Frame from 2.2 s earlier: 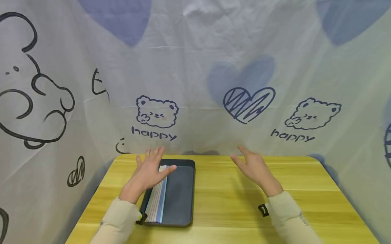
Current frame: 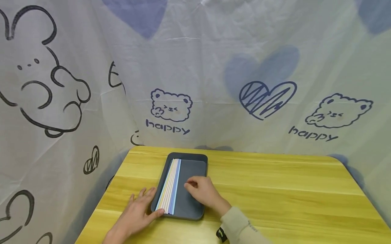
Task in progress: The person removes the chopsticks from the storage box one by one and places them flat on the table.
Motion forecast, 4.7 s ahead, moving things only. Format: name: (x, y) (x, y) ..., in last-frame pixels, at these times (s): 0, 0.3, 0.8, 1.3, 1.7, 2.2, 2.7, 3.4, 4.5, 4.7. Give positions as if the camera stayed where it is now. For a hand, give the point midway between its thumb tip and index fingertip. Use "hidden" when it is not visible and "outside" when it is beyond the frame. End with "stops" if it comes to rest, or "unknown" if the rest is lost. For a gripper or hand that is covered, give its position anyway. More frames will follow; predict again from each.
right hand: (185, 181) (182, 184) (178, 187) (175, 190) (174, 191) (174, 192) (175, 192) (177, 194) (181, 191) (181, 190)

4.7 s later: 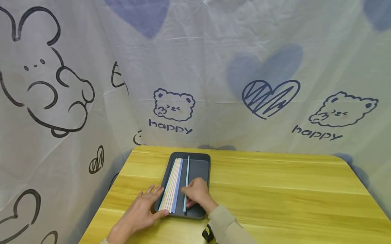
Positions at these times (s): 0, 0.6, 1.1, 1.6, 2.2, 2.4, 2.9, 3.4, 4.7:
light blue chopstick: (187, 183) (194, 179) (202, 175) (209, 175) (217, 179) (218, 180) (219, 183) (220, 185) (217, 187)
right hand: (184, 189) (191, 184) (199, 180) (206, 181) (214, 184) (215, 185) (216, 187) (216, 189) (216, 192)

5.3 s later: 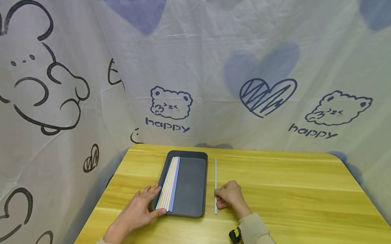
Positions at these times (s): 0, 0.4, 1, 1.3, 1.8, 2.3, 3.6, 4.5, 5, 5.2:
right hand: (214, 191) (212, 183) (203, 178) (198, 178) (192, 180) (188, 181) (177, 188) (175, 190) stops

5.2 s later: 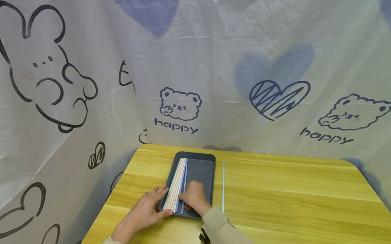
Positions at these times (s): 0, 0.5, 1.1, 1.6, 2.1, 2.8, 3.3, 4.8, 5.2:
periwinkle blue chopstick: (185, 186) (188, 184) (190, 182) (195, 176) (207, 173) (219, 176) (224, 178) (230, 186) (230, 187)
right hand: (182, 194) (183, 193) (187, 188) (192, 180) (204, 178) (215, 181) (220, 183) (227, 189) (227, 190)

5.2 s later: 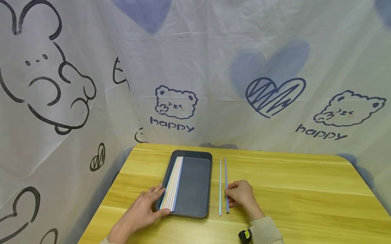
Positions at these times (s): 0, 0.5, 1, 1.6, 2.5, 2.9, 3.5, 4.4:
right hand: (224, 188) (224, 190) (224, 190) (223, 186) (205, 180) (198, 182) (190, 187) (183, 185)

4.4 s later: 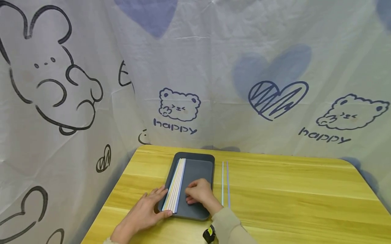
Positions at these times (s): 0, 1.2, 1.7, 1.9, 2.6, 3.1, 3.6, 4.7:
periwinkle blue chopstick: (181, 186) (181, 186) (181, 186) (182, 186) (183, 186) (186, 185) (189, 181) (205, 174)
right hand: (186, 187) (179, 190) (179, 192) (180, 192) (181, 193) (182, 194) (185, 188) (201, 181)

